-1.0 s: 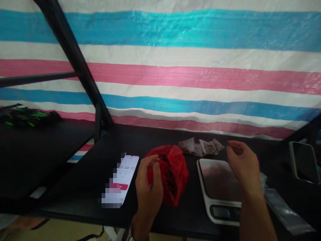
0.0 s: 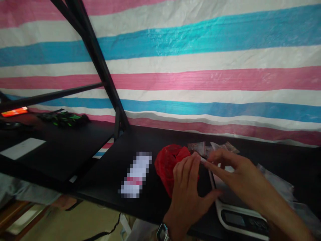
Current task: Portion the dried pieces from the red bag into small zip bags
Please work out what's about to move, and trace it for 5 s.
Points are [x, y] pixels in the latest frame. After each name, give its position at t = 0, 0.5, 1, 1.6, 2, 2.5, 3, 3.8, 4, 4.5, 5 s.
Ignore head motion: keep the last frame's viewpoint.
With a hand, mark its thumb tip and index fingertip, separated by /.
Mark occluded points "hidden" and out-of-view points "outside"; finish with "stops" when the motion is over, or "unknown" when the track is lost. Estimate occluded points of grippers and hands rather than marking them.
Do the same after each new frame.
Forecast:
small clear zip bag: [203, 161] [183, 171] [179, 176] [167, 167] [163, 165] [144, 166] [143, 164] [144, 160] [145, 160] [145, 160] [169, 170]
red plastic bag of dried pieces: [172, 166] [172, 166] [172, 166] [176, 172] [180, 171] [173, 172] [168, 172] [170, 171] [171, 172] [174, 172] [177, 171]
small clear plastic cup: hidden hidden hidden hidden [186, 172] [185, 164] [176, 165] [175, 165] [176, 166] [176, 166] [182, 162]
left hand: [213, 183]/[197, 157] [188, 172]/[180, 157] [180, 173]/[181, 156] [170, 163]/[164, 160] [160, 164]/[162, 163] [153, 165]/[148, 167] [151, 169]/[148, 167] [153, 164]/[151, 158] [155, 165]/[152, 159] [158, 163]/[154, 158] [182, 168]/[174, 157]
right hand: [205, 161]/[209, 165] [185, 165]/[185, 166] [183, 175]/[177, 169] [181, 170]/[175, 168] [194, 175]/[193, 175] [184, 163]/[183, 161] [175, 165]/[173, 164] [177, 162]/[177, 162] [175, 163]/[177, 164] [173, 162]/[174, 163] [183, 165]/[185, 168]

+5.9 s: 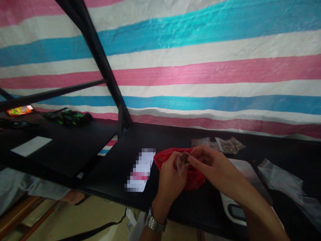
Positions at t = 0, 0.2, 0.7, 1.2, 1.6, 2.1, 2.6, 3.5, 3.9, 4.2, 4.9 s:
small clear zip bag: [181, 165] [179, 164] [181, 158] [180, 152] [184, 158] [189, 159] [189, 160] [187, 155] [171, 154] [167, 160] [163, 158]
small clear plastic cup: [185, 159] [186, 158] [193, 156] [199, 146] [189, 156] [193, 156] [196, 154] [194, 143] [185, 159] [188, 154] [184, 160]
left hand: [187, 160]/[187, 158] [188, 168]/[186, 155] [187, 153]/[186, 151] [189, 146]/[187, 147] [186, 155]/[186, 152] [193, 165]/[193, 152] [195, 163]/[194, 148] [194, 157]/[188, 143] [178, 149]/[176, 149] [174, 149]/[172, 154] [167, 143]/[169, 148]
right hand: [187, 156]/[187, 156] [188, 154]/[189, 156] [195, 152]/[195, 155] [203, 145]/[203, 147] [193, 152]/[193, 154] [193, 152]/[194, 152] [199, 153]/[200, 151] [200, 148]/[199, 144] [189, 157]/[186, 156] [188, 155]/[185, 152] [182, 159]/[182, 158]

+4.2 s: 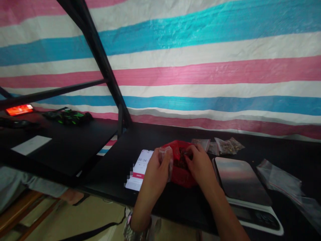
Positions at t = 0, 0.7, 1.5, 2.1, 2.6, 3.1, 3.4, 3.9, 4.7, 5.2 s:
small clear zip bag: [167, 160] [163, 157] [176, 157] [178, 155] [172, 173] [167, 169] [166, 169] [176, 164] [162, 158] [166, 162]
small clear plastic cup: [188, 155] [184, 160] [188, 148] [182, 146] [190, 165] [188, 163] [187, 161] [187, 156] [189, 150] [187, 155]
left hand: [174, 149]/[172, 154] [166, 143]/[168, 148] [179, 157]/[177, 151] [180, 158]/[179, 146] [180, 169]/[178, 172] [176, 153]/[175, 156] [174, 151]/[171, 159] [181, 164]/[179, 160] [171, 155]/[164, 150] [173, 160]/[167, 158]
right hand: [188, 155]/[185, 152] [182, 159]/[181, 158] [191, 148]/[191, 147] [187, 151]/[185, 144] [191, 170]/[187, 167] [189, 168]/[185, 166] [186, 167]/[184, 166] [190, 154]/[190, 151] [190, 153]/[189, 140] [189, 159]/[184, 151]

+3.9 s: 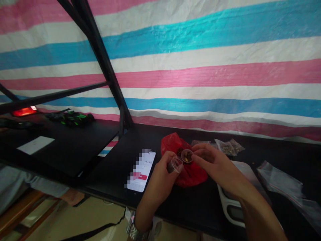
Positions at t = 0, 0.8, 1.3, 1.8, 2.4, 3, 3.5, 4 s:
small clear zip bag: [176, 165] [162, 158] [166, 163] [171, 164] [172, 163] [183, 164] [182, 164] [174, 165]
small clear plastic cup: [187, 157] [189, 151] [187, 156] [184, 161] [189, 158] [197, 150] [186, 154] [192, 156]
left hand: [181, 165]/[179, 161] [171, 156]/[165, 151] [173, 161]/[167, 159] [175, 166]/[172, 161] [178, 166]/[174, 160] [192, 159]/[185, 156] [191, 161]/[184, 153] [177, 163]/[171, 160]
right hand: [189, 155]/[189, 152] [190, 154]/[189, 141] [189, 159]/[184, 152] [183, 164]/[180, 161] [189, 160]/[187, 158] [199, 148]/[197, 144] [192, 158]/[185, 148] [193, 156]/[191, 151]

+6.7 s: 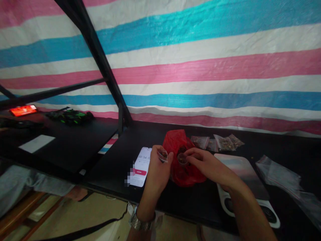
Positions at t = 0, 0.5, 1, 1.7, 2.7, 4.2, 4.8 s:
small clear zip bag: [162, 157] [174, 156] [170, 154] [181, 152] [184, 157] [195, 162] [198, 161]
small clear plastic cup: [183, 159] [180, 147] [187, 140] hidden hidden [189, 154] [189, 154]
left hand: [169, 153]/[166, 152] [175, 156]/[173, 141] [177, 149]/[169, 137] [184, 160]/[164, 131] [174, 156]/[166, 146] [170, 162]/[172, 165] [191, 164]/[201, 182]
right hand: [185, 156]/[181, 157] [184, 152]/[180, 145] [187, 145]/[187, 137] [185, 147]/[183, 148] [191, 149]/[189, 152] stops

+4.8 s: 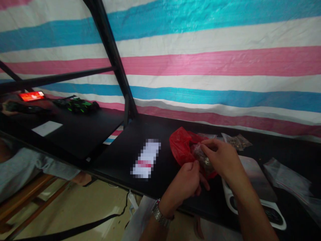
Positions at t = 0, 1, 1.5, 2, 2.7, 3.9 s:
small clear zip bag: [203, 158] [205, 160] [207, 163] [211, 158] [208, 157] [242, 171]
left hand: [197, 160]/[207, 178] [197, 157]/[204, 166] [200, 161]/[204, 166] [199, 158]/[202, 164] [199, 148]/[202, 151] [192, 148]/[197, 152]
right hand: [201, 146]/[197, 148] [202, 147]/[198, 149] [203, 149]/[198, 149] [209, 147]/[202, 148] [215, 143]/[212, 147] [260, 159]/[255, 161]

